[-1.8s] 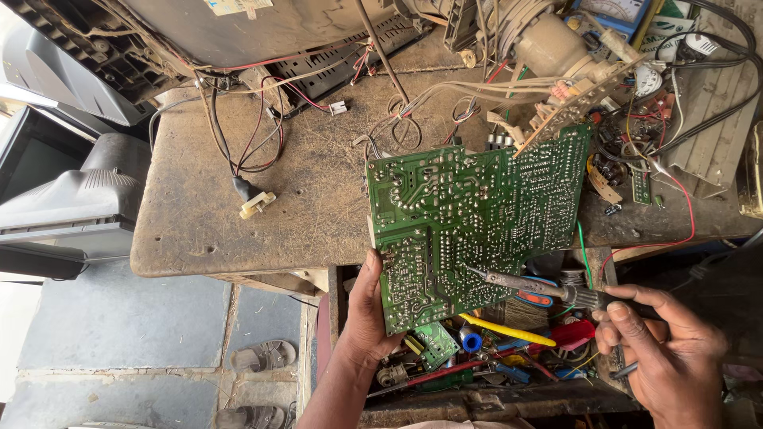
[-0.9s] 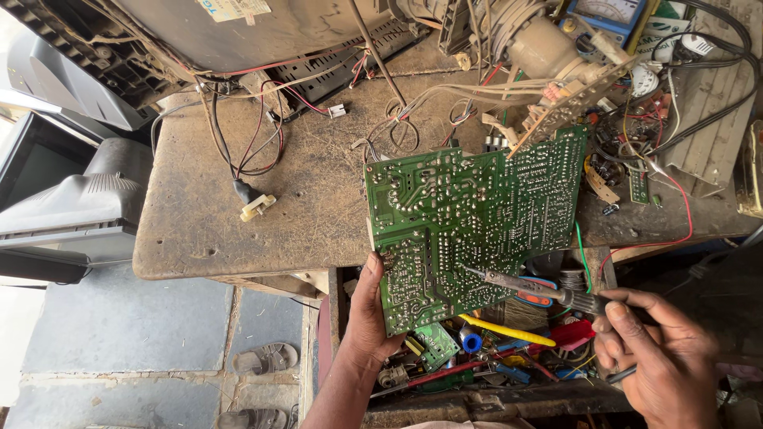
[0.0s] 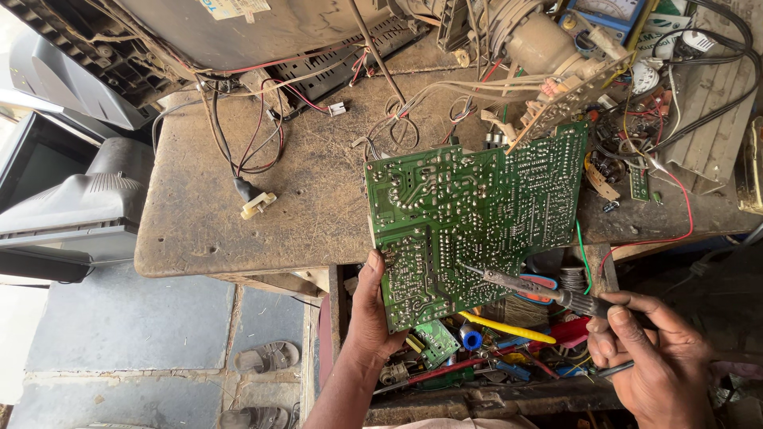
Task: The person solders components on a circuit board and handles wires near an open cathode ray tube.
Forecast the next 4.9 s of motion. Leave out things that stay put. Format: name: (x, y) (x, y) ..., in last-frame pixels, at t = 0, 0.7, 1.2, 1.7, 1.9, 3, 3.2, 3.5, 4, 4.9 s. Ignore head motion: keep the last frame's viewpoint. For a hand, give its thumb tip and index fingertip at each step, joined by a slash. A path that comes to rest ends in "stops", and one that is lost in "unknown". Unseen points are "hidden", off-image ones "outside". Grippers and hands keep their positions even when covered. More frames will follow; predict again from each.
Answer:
large green circuit board: (473, 224) (473, 225) (472, 224) (472, 226) (472, 227) (458, 221) (466, 220) (468, 221) (469, 217) (461, 218)
soldering iron: (565, 298) (563, 298) (562, 296) (563, 295) (563, 296) (749, 247) (719, 216) (700, 205) stops
left hand: (373, 253)/(409, 241) (373, 253)/(410, 241) (374, 253)/(407, 241) (375, 255)/(406, 238) (374, 254)/(414, 240) (363, 248)/(411, 239) (367, 248)/(414, 241) (370, 251)/(414, 239) (346, 249)/(424, 245) (433, 233)/(451, 227)
right hand: (619, 318)/(607, 299) (619, 314)/(606, 298) (614, 310)/(603, 297) (613, 309)/(601, 296) (614, 311)/(603, 297) outside (743, 248)/(757, 237) (631, 261)/(660, 251) (492, 309)/(503, 279) (494, 312)/(503, 283)

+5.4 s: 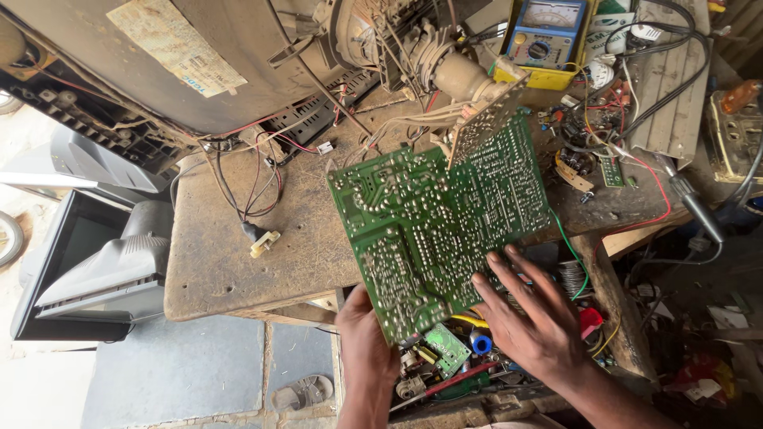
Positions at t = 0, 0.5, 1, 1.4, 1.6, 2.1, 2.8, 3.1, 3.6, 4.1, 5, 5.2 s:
large green circuit board: (441, 224) (446, 205) (448, 206) (442, 196) (443, 199) (448, 209) (429, 211) stops
small black capacitor: hidden (388, 313) (418, 315) (427, 313) (429, 312) (425, 304) (470, 341) (480, 348) (590, 220) (570, 201) stops
red probe with yellow wire: (550, 367) (550, 367) (550, 367) (550, 367) (550, 367) (550, 367) (550, 367) (550, 367) (550, 367) (550, 367) (539, 351) (549, 359)
left hand: (390, 290)/(388, 279) (382, 322)/(375, 308) (417, 327)/(406, 314) (428, 327)/(418, 313) (430, 325)/(420, 313) (426, 318)/(416, 309) (466, 350)/(461, 338) (477, 358)/(475, 351) (453, 346)/(451, 346) (428, 355)/(426, 348) (452, 376)/(447, 346) (448, 372)/(447, 347)
right hand: (479, 307)/(481, 277) (470, 284)/(468, 258) (473, 288)/(468, 265) (468, 276)/(467, 251) (468, 279)/(469, 251) (469, 289)/(478, 261) (530, 355)/(528, 329) (489, 361)/(489, 342) (596, 226)/(603, 219) (584, 250)/(577, 244) (546, 359)/(550, 349) (556, 367)/(558, 355)

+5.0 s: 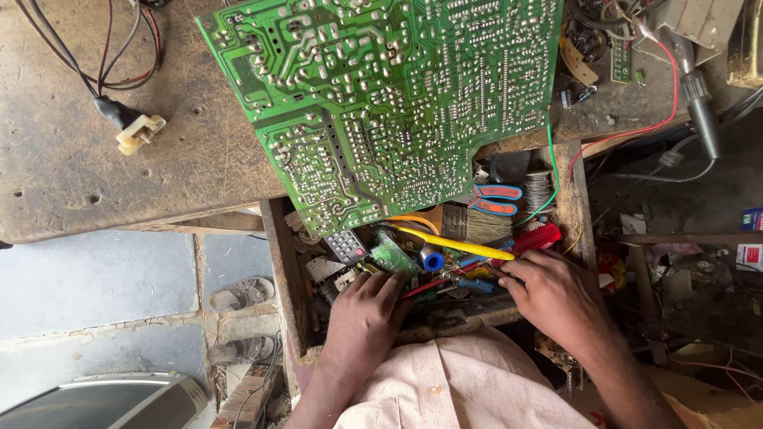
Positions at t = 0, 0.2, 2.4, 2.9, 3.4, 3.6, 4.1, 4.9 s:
round yellow flux tin: hidden hidden (608, 35) (600, 61) (582, 74) (615, 64) (547, 249) (509, 262)
red probe with yellow wire: (497, 273) (508, 280) outside hidden hidden hidden (642, 302) (613, 284)
right hand: (504, 281)/(510, 271) (515, 290)/(518, 277) (624, 21)/outside (620, 75)/(629, 59) (601, 104)/(596, 91) (626, 100)/(632, 90) (602, 303)/(585, 264) (580, 272)/(593, 257)

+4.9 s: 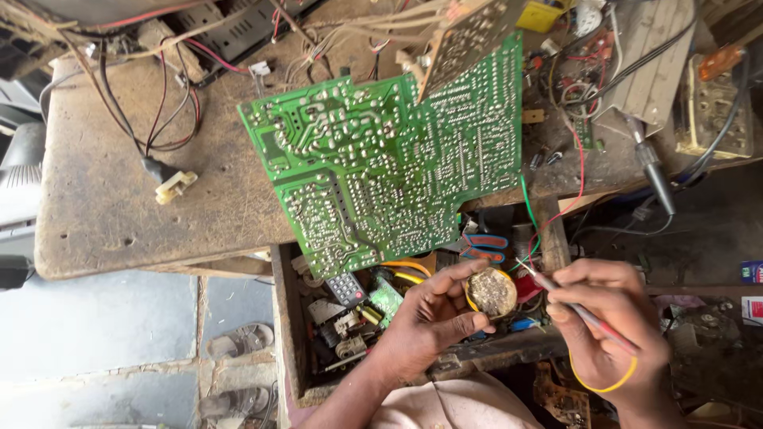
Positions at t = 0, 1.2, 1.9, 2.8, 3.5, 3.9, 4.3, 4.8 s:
round yellow flux tin: (491, 293) (488, 294) (438, 307) (431, 302) stops
red probe with yellow wire: (577, 310) (530, 334) (513, 274) (443, 252) (440, 248) (437, 248) (440, 247) (450, 246)
left hand: (484, 318)/(488, 263) (480, 326)/(485, 269) (434, 332)/(434, 286) (429, 324)/(429, 282) (432, 324)/(432, 285) (434, 322)/(434, 283) stops
right hand: (551, 301)/(560, 287) (499, 328)/(520, 316) (526, 310)/(501, 268) (437, 257)/(438, 240) (435, 257)/(437, 239) (436, 258)/(438, 237) (443, 256)/(444, 238) (458, 252)/(447, 249)

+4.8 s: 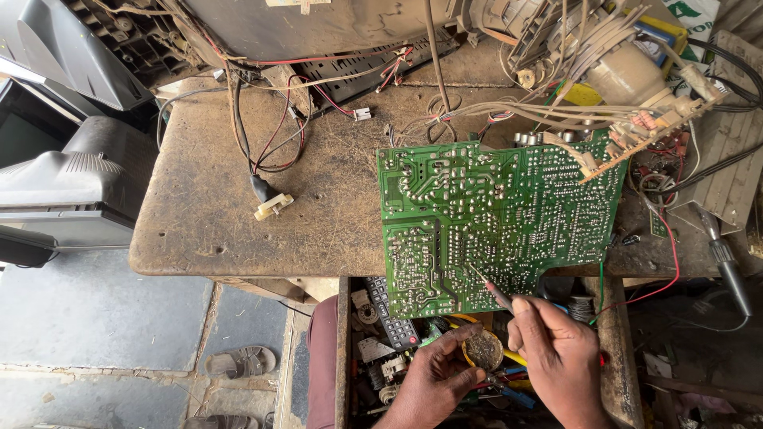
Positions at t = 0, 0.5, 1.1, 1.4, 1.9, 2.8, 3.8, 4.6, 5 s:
soldering iron: (721, 250) (721, 250) (721, 250) (721, 250) (721, 250) outside (597, 332) (590, 331) (593, 323)
round yellow flux tin: (482, 349) (481, 345) (474, 352) (496, 366) (657, 258) (636, 258) stops
red probe with yellow wire: (504, 300) (509, 296) (511, 339) (513, 365) (515, 403) stops
left hand: (481, 373)/(481, 329) (481, 368)/(479, 327) (468, 375)/(466, 332) (460, 377)/(462, 328) (460, 381)/(455, 327) (479, 368)/(466, 330) (471, 365)/(455, 321) stops
right hand: (520, 307)/(506, 303) (524, 308)/(522, 295) (510, 390)/(511, 338) (511, 389)/(514, 335) (624, 274)/(680, 248) (667, 340)/(685, 330) (638, 384)/(635, 354) (624, 371)/(637, 356) (639, 351)/(651, 325)

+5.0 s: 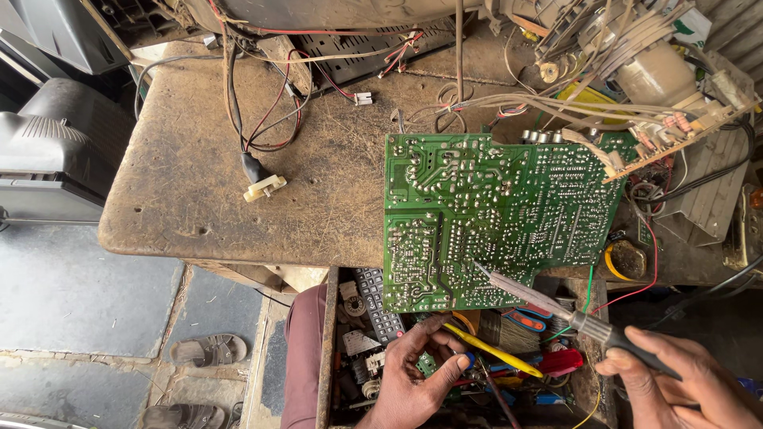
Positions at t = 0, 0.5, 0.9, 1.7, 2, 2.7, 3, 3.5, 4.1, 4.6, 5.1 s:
soldering iron: (582, 322) (579, 315) (578, 316) (580, 316) (576, 313) (596, 320) (575, 325) (571, 320) (572, 314) (565, 314) (574, 320)
right hand: (626, 350)/(639, 326) (622, 335)/(614, 320) (624, 336)/(612, 325) (628, 331)/(615, 332) (627, 325)/(614, 327) (653, 338)/(630, 333) (622, 352)/(613, 335) (615, 346)/(606, 333) (625, 328)/(614, 334) (622, 319)/(610, 328) (626, 346)/(614, 334)

